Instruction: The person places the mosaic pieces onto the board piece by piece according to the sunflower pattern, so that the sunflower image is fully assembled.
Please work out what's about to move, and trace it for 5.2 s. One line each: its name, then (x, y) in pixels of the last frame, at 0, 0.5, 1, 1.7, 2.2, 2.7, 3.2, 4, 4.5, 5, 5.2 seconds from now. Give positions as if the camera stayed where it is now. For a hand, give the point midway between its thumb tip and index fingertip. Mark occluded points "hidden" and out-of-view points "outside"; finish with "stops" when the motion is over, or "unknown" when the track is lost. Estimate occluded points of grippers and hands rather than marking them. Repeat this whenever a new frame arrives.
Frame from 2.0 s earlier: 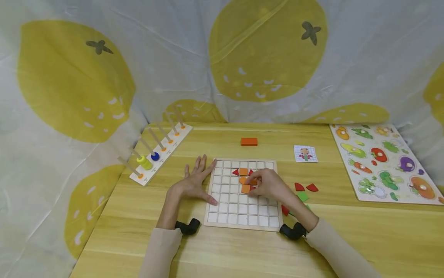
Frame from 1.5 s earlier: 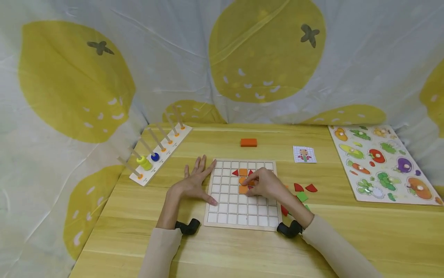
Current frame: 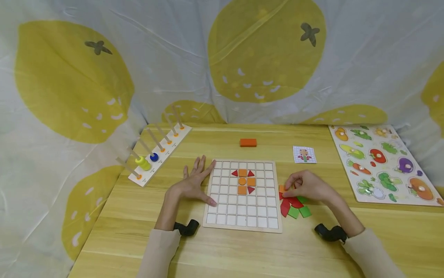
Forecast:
orange square tile: (282, 188) (286, 185) (285, 183) (284, 179) stops

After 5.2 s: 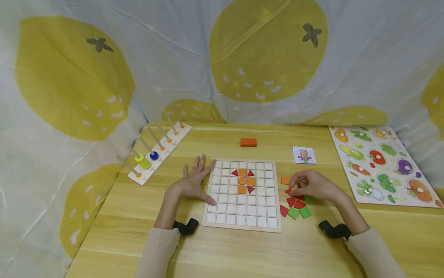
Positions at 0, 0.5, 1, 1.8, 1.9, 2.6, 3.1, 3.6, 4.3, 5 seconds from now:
red triangle tile: (289, 191) (287, 188) (286, 187) (235, 186) stops
right hand: (286, 192) (285, 192) (283, 189) (232, 190) (231, 190) (228, 190) (252, 178) (290, 173) (281, 182) (279, 179)

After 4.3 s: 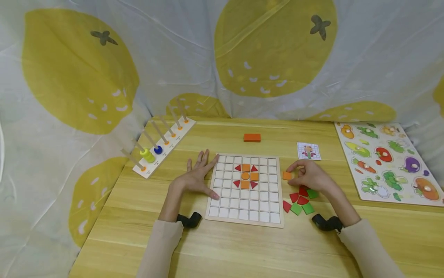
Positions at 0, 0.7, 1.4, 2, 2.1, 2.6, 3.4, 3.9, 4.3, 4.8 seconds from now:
orange square tile: (287, 175) (285, 173) (240, 174) stops
right hand: (284, 179) (282, 176) (237, 177) (235, 177) (235, 176) (234, 174) (292, 179) (306, 184) (297, 183) (293, 183)

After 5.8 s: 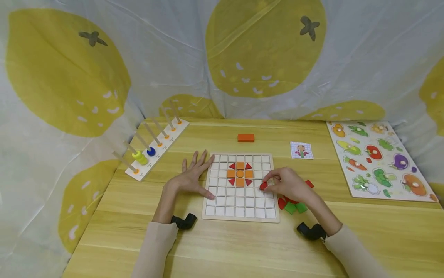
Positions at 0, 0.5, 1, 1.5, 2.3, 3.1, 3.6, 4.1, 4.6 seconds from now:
red quarter-circle tile: (264, 185) (252, 192) stops
red quarter-circle tile: (310, 184) (310, 184) (310, 184) (310, 184) hidden (307, 183) (303, 185) (298, 187) (296, 187)
right hand: (260, 189) (247, 195) (246, 194) (245, 195) (283, 179) (303, 182) (299, 185) (294, 186) (292, 186)

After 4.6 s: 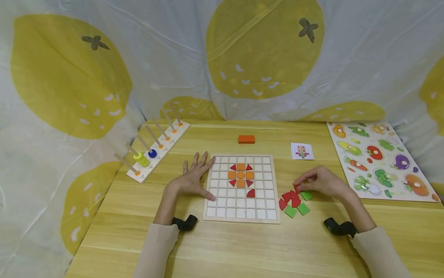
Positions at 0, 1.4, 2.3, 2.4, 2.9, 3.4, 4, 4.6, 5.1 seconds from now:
red quarter-circle tile: (297, 188) (297, 184) (261, 193) stops
right hand: (293, 187) (291, 186) (256, 194) (256, 194) (255, 194) (265, 191) (282, 197) (283, 199) (287, 194)

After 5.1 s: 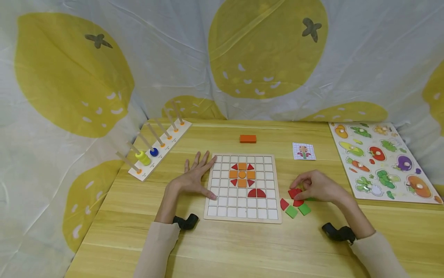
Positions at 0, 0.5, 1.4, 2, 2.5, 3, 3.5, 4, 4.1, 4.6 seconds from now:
red quarter-circle tile: (293, 193) (295, 190) (273, 193) (253, 203) stops
green square tile: (311, 196) (311, 196) (311, 196) (311, 196) (311, 196) (311, 196) (311, 195) (305, 190) (304, 189) (294, 179)
right hand: (289, 194) (290, 191) (266, 196) (247, 205) (246, 204) (255, 197) (303, 194) (303, 190) (302, 190) (291, 182)

